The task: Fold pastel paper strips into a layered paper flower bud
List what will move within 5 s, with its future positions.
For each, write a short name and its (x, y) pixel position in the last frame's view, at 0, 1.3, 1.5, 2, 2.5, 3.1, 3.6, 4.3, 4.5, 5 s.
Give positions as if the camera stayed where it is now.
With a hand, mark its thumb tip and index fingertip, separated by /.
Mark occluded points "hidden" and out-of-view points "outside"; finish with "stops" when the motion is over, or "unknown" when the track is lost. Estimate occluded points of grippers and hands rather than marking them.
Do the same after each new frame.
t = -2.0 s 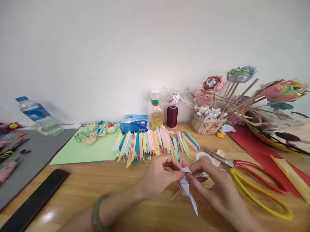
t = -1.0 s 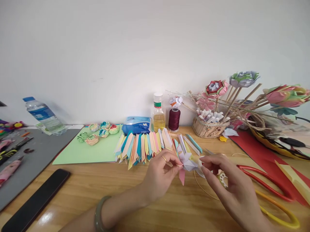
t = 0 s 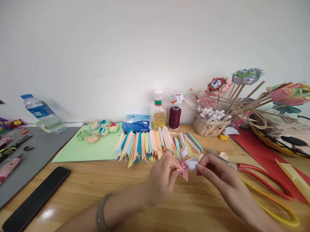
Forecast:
white and pink paper flower bud: (189, 165) (187, 167) (187, 169) (182, 170) (184, 167) (181, 168) (183, 171) (187, 173) (185, 174) (187, 173)
left hand: (179, 169)/(182, 170) (185, 170)/(180, 159) (183, 168)/(183, 164) (183, 165)/(178, 156) (180, 164)/(185, 160) (179, 164)/(181, 156) (183, 166)/(182, 161) (183, 170)/(182, 166) (181, 168)/(183, 168) (181, 171)/(185, 173)
right hand: (196, 165)/(199, 173) (193, 172)/(191, 155) (194, 174)/(192, 169) (189, 183)/(185, 173) (194, 167)/(191, 164) (187, 165)/(181, 154) (190, 167)/(186, 159) (189, 171)/(188, 166) (188, 173)/(187, 166) (191, 176)/(188, 171)

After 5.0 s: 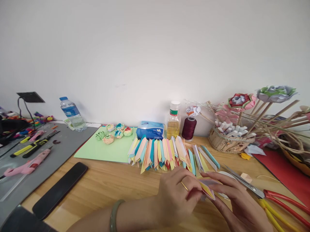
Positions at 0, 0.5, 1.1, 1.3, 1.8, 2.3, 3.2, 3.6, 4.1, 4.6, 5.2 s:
white and pink paper flower bud: (206, 191) (207, 193) (207, 192) (207, 192) (207, 192) (201, 192) (203, 200) (203, 200) (203, 202) (204, 198) (202, 181)
left hand: (199, 188)/(204, 191) (201, 191)/(205, 192) (201, 191)/(204, 193) (201, 190)/(205, 191) (200, 190)/(205, 191) (205, 189)/(200, 185) (212, 196)/(203, 185) (212, 196)/(201, 184) (205, 192)/(200, 188) (201, 177)/(203, 172) (198, 180)/(198, 177)
right hand: (209, 195)/(207, 189) (212, 196)/(208, 190) (212, 195)/(208, 191) (212, 195)/(208, 191) (213, 196)/(208, 191) (209, 192)/(212, 195) (204, 187)/(204, 191) (204, 188)/(204, 192) (206, 192)/(207, 198) (215, 196)/(209, 196) (206, 183)/(205, 192)

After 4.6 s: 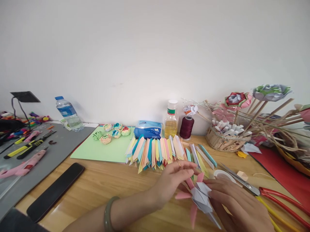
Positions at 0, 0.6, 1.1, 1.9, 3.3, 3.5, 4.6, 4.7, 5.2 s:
white and pink paper flower bud: (201, 197) (199, 180) (199, 177) (201, 178) (200, 183) (203, 189) (195, 191) stops
left hand: (197, 176)/(200, 171) (195, 179)/(195, 175) (196, 180)/(193, 184) (193, 177)/(186, 184) (196, 177)/(189, 180) (200, 181)/(188, 178) (199, 181)/(194, 179) (198, 181)/(194, 179) (195, 183)/(191, 180)
right hand: (211, 195)/(205, 194) (202, 182)/(201, 191) (203, 185)/(205, 194) (210, 182)/(215, 197) (204, 189)/(201, 179) (209, 178)/(202, 167) (200, 182)/(196, 178) (199, 182)/(195, 178) (201, 182)/(199, 177)

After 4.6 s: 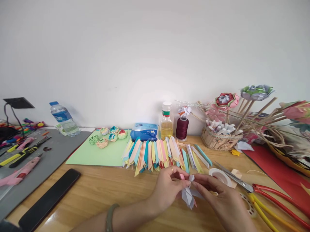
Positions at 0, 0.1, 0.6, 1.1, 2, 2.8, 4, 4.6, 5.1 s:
white and pink paper flower bud: (189, 191) (189, 191) (189, 192) (193, 194) (194, 193) (193, 194) (197, 199) (195, 201) (193, 201)
left hand: (193, 181)/(189, 179) (192, 181)/(188, 179) (189, 183)/(185, 180) (193, 185)/(190, 181) (194, 187)/(190, 189) (195, 191)/(197, 188) (199, 195)/(193, 189) (199, 193)/(191, 183) (194, 194)/(189, 182)
right hand: (194, 182)/(191, 177) (194, 182)/(190, 178) (195, 182)/(194, 177) (198, 185)/(197, 184) (201, 188)/(205, 197) (200, 191)/(200, 192) (195, 186)/(197, 188) (195, 186)/(197, 190) (193, 187)/(195, 190)

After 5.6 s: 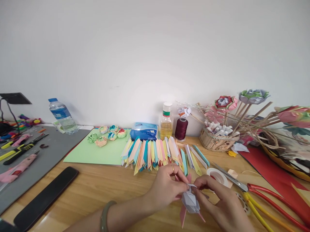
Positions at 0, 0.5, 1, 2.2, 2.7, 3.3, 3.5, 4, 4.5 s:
white and pink paper flower bud: (190, 198) (194, 198) (193, 180) (192, 177) (190, 176) (189, 175) (189, 175) (190, 179) (189, 185)
left hand: (190, 188)/(186, 185) (187, 176)/(189, 172) (187, 176)/(186, 175) (186, 182)/(183, 185) (186, 180)/(183, 184) (187, 193)/(189, 205) (186, 193)/(189, 206) (186, 181)/(185, 186) (185, 171)/(179, 171)
right hand: (193, 187)/(194, 192) (204, 194)/(193, 190) (204, 181)/(201, 179) (199, 181)/(202, 193) (200, 181)/(200, 189) (191, 183)/(191, 183) (192, 183)/(189, 181) (193, 177)/(195, 190) (200, 187)/(189, 177)

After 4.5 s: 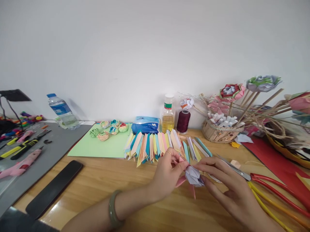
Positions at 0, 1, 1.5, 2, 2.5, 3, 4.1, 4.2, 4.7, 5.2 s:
white and pink paper flower bud: (193, 175) (194, 176) (194, 176) (195, 174) (194, 175) (194, 189) (193, 188) (193, 189) (192, 189) (191, 187)
left hand: (188, 162)/(182, 163) (191, 164)/(188, 165) (192, 172)/(196, 164) (191, 171)/(198, 165) (190, 170)/(193, 169) (199, 181)/(188, 173) (192, 179)/(189, 173) (193, 180)/(191, 174) (192, 180)/(189, 175) (189, 175)/(191, 178)
right hand: (204, 177)/(192, 168) (198, 168)/(191, 164) (199, 174)/(193, 165) (203, 172)/(197, 163) (201, 173)/(199, 169) (195, 175)/(197, 184) (191, 174)/(195, 181) (192, 176)/(194, 181) (190, 176)/(194, 184) (193, 176)/(193, 181)

